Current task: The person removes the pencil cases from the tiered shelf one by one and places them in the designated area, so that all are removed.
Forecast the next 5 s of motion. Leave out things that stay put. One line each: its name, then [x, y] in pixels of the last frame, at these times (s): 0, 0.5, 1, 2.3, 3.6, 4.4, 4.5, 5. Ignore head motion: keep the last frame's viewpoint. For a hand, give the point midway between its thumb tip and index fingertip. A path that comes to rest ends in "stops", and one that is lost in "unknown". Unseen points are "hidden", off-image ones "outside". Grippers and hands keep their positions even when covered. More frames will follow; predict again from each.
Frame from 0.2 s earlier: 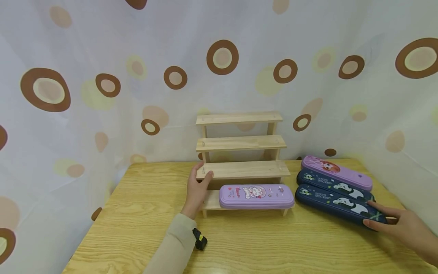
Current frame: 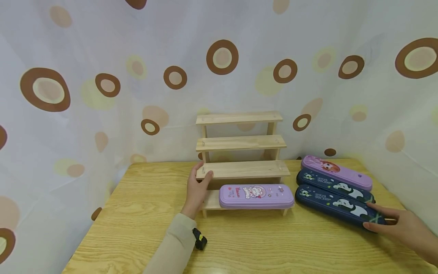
purple bunny pencil case: [257, 196] [257, 196] [257, 196] [257, 196] [256, 196] [259, 196] [261, 197] [278, 199]
right hand: [366, 208] [363, 212] [360, 205] [309, 193] [272, 192] [272, 194] [275, 194] [292, 197]

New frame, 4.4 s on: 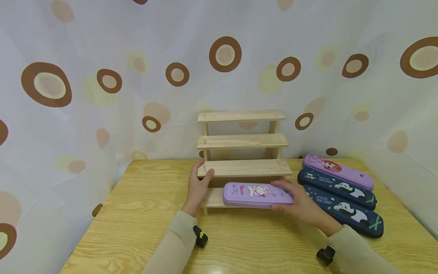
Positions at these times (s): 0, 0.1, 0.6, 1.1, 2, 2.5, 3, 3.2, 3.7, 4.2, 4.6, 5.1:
purple bunny pencil case: [260, 195] [262, 196] [279, 198] [294, 201] [325, 209] [342, 216] [347, 227] [344, 228] [339, 231] [339, 233] stops
right hand: [273, 192] [276, 193] [293, 196] [308, 199] [339, 207] [357, 214] [364, 225] [360, 225] [354, 229] [353, 234] [353, 225] [336, 206]

